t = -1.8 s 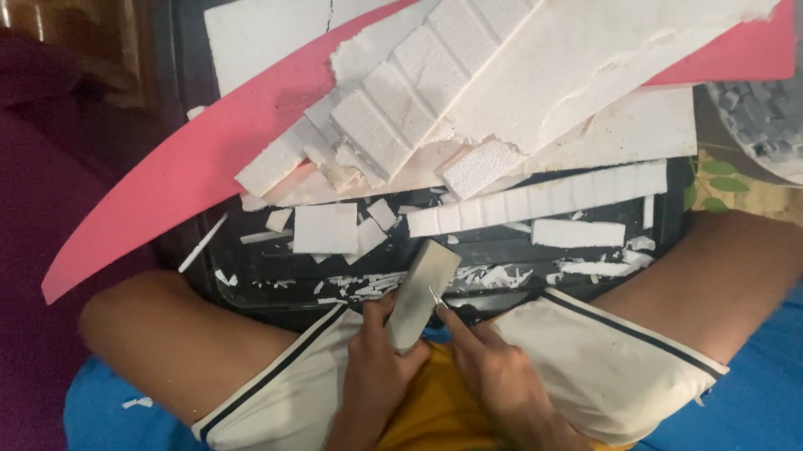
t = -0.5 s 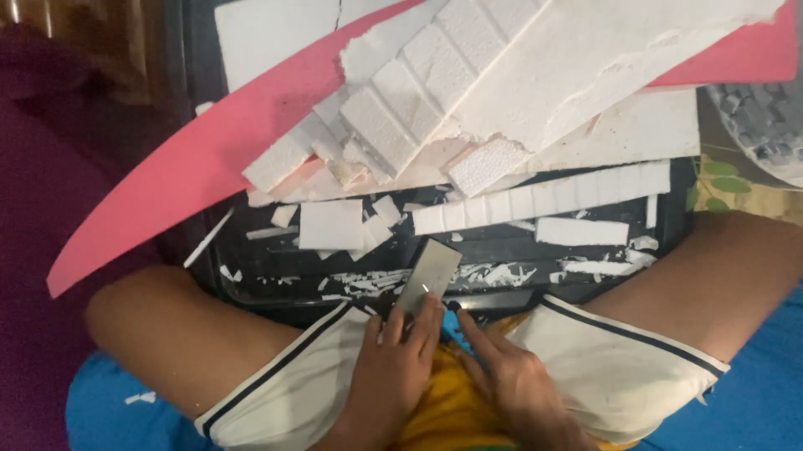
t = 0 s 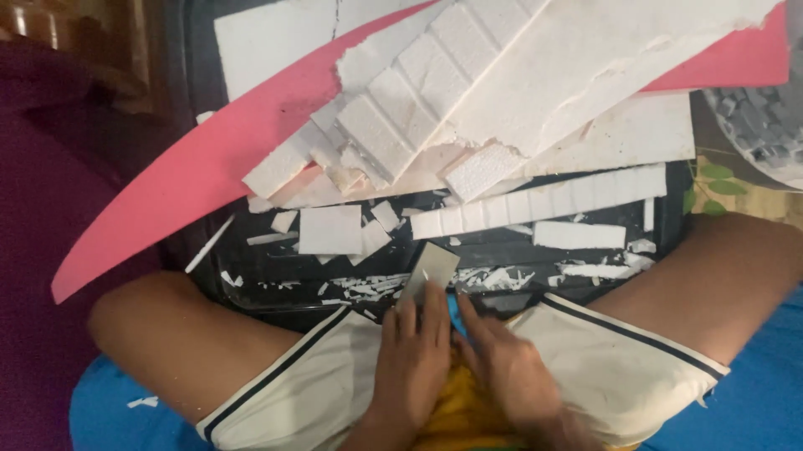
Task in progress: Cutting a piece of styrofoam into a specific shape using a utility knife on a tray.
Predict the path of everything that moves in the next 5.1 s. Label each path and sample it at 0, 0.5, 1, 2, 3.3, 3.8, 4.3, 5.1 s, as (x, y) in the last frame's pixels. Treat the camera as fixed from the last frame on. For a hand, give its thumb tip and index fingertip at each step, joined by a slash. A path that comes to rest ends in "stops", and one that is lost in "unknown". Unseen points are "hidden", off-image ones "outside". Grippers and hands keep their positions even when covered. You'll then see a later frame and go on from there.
blue utility knife: (454, 313) (452, 302) (454, 317) (453, 286) (454, 307) (457, 287) (458, 298) (459, 287)
left hand: (437, 324)/(438, 287) (434, 313)/(437, 280) (449, 337)/(443, 304) (445, 312)/(448, 278) (464, 346)/(460, 304) (453, 303)/(447, 274) (458, 323)/(454, 290) (455, 312)/(457, 279)
right hand: (456, 345)/(457, 296) (452, 329)/(456, 284) (463, 368)/(462, 311) (469, 339)/(459, 284) (478, 353)/(462, 302) (476, 320)/(461, 297) (477, 344)/(466, 293) (476, 326)/(462, 297)

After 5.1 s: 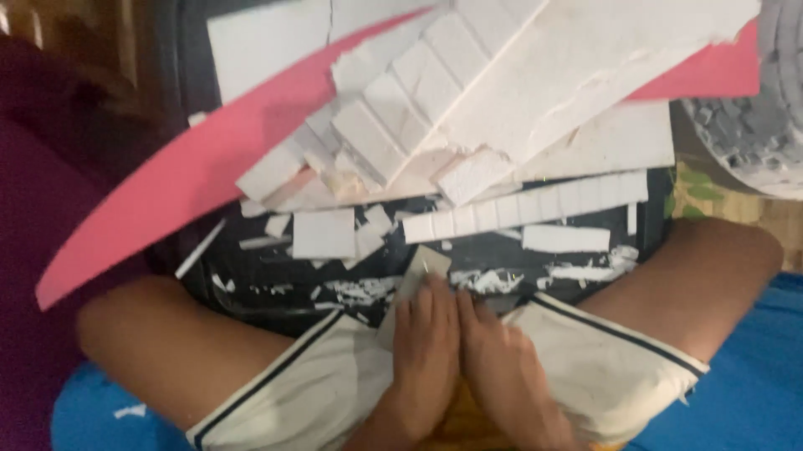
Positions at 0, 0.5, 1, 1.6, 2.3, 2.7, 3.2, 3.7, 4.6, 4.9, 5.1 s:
blue utility knife: (453, 293) (447, 286) (451, 314) (445, 324) (443, 297) (445, 315) (445, 285) (453, 321) (455, 320) (453, 308) (451, 312)
left hand: (449, 317)/(450, 285) (440, 303)/(440, 277) (446, 337)/(444, 304) (445, 338)/(434, 310) (446, 333)/(440, 292) (450, 352)/(447, 309) (443, 307)/(439, 275) (457, 350)/(443, 296) (426, 326)/(436, 289) (425, 319)/(437, 277) (443, 324)/(436, 284)
right hand: (469, 331)/(455, 303) (461, 326)/(451, 289) (465, 359)/(457, 306) (470, 362)/(451, 316) (439, 377)/(447, 287) (457, 357)/(452, 306) (454, 330)/(452, 279) (455, 335)/(447, 308) (461, 308)/(448, 334) (463, 311)/(458, 332) (462, 312)/(460, 334)

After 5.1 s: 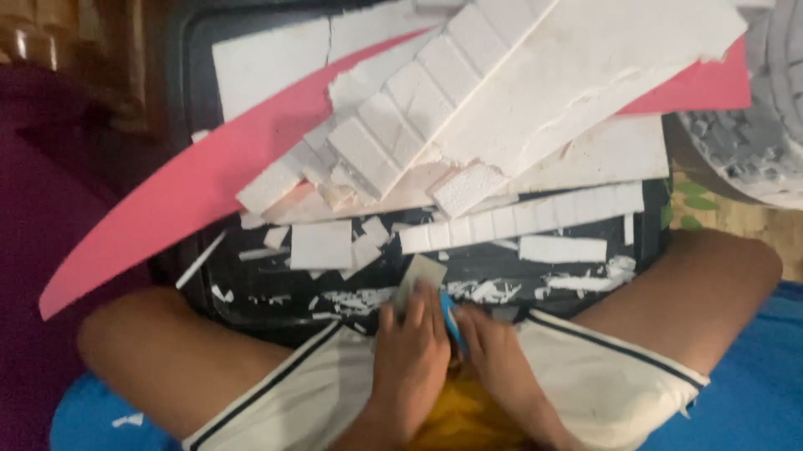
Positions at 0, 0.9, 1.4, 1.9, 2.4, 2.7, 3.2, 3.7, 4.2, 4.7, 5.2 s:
blue utility knife: (448, 316) (458, 296) (453, 329) (454, 315) (453, 301) (453, 300) (461, 313) (462, 294) (456, 304) (463, 315) (452, 295)
left hand: (440, 328)/(433, 288) (452, 311)/(444, 277) (461, 348)/(448, 341) (468, 346)/(459, 335) (459, 329)/(452, 322) (463, 330)/(457, 311) (464, 342)/(458, 326) (454, 310)/(449, 309) (462, 328)/(461, 316) (463, 337)/(459, 331) (444, 317)/(443, 295)
right hand: (458, 316)/(457, 339) (469, 308)/(474, 331) (454, 367)/(461, 362) (467, 354)/(458, 351) (471, 326)/(468, 338) (470, 330)/(461, 332) (474, 349)/(481, 345) (478, 322)/(466, 314) (469, 330)/(474, 334) (474, 353)/(473, 337) (468, 330)/(460, 322)

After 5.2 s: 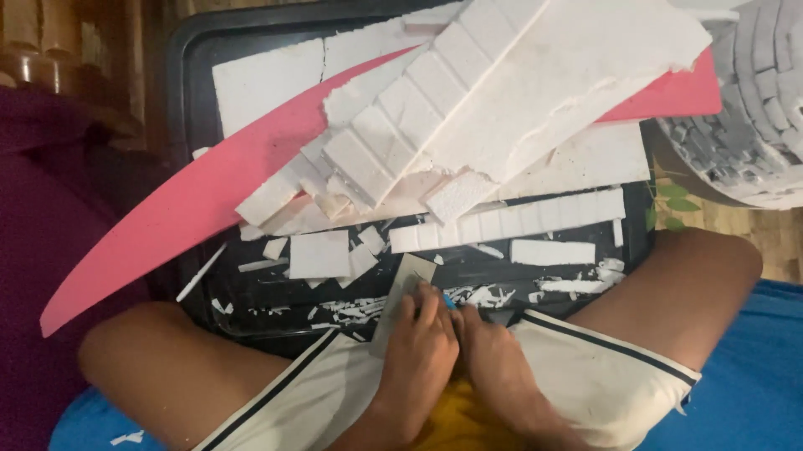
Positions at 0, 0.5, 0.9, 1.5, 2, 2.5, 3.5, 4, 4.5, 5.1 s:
blue utility knife: (448, 302) (446, 309) (444, 290) (443, 295) (444, 309) (450, 319) (481, 287) (434, 343) (429, 378) (462, 365)
left hand: (440, 322)/(438, 301) (442, 334)/(439, 315) (429, 310)/(429, 304) (430, 308)/(430, 274) (448, 342)/(430, 289) (452, 368)/(439, 313) (449, 324)/(435, 282) (370, 325)/(422, 278) (394, 362)/(429, 341) (396, 324)/(439, 320)
right hand: (465, 336)/(456, 328) (456, 331)/(462, 339) (456, 319)/(457, 317) (450, 308)/(463, 319) (449, 314)/(458, 320) (452, 336)/(467, 349) (495, 282)/(487, 317) (445, 326)/(447, 375) (442, 361)/(445, 428) (478, 344)/(449, 383)

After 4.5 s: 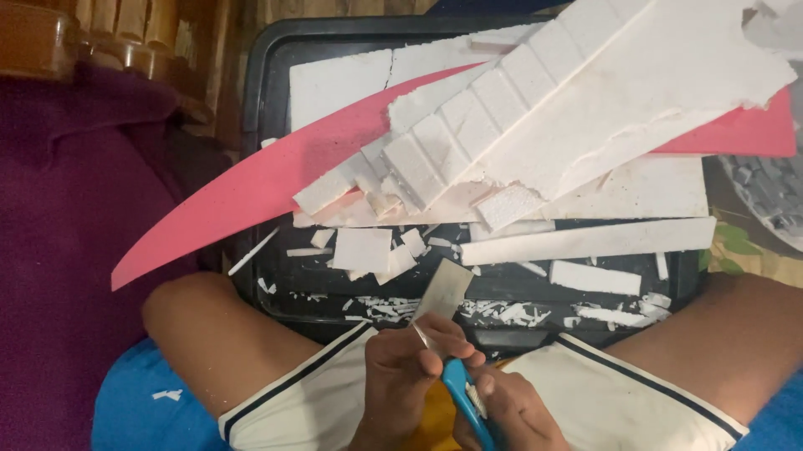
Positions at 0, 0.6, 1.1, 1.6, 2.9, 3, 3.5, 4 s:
blue utility knife: (459, 386) (492, 380) (531, 273) (530, 309) (578, 270) (566, 278) (542, 273) (550, 302)
long white styrofoam strip: (588, 242) (588, 242) (590, 243) (596, 256) (581, 251) stops
left hand: (434, 359)/(467, 347) (438, 324)/(477, 328) (484, 261)/(485, 239) (483, 258)/(484, 235) (71, 380)/(31, 402) (132, 344)/(139, 337) (208, 391)/(214, 384) (368, 269)/(374, 243)
right hand: (475, 370)/(471, 438) (511, 361)/(476, 396) (521, 294)/(533, 292) (520, 336)/(533, 342) (569, 291)/(578, 290) (558, 292)/(557, 294) (544, 290)/(535, 301) (548, 308)/(540, 309)

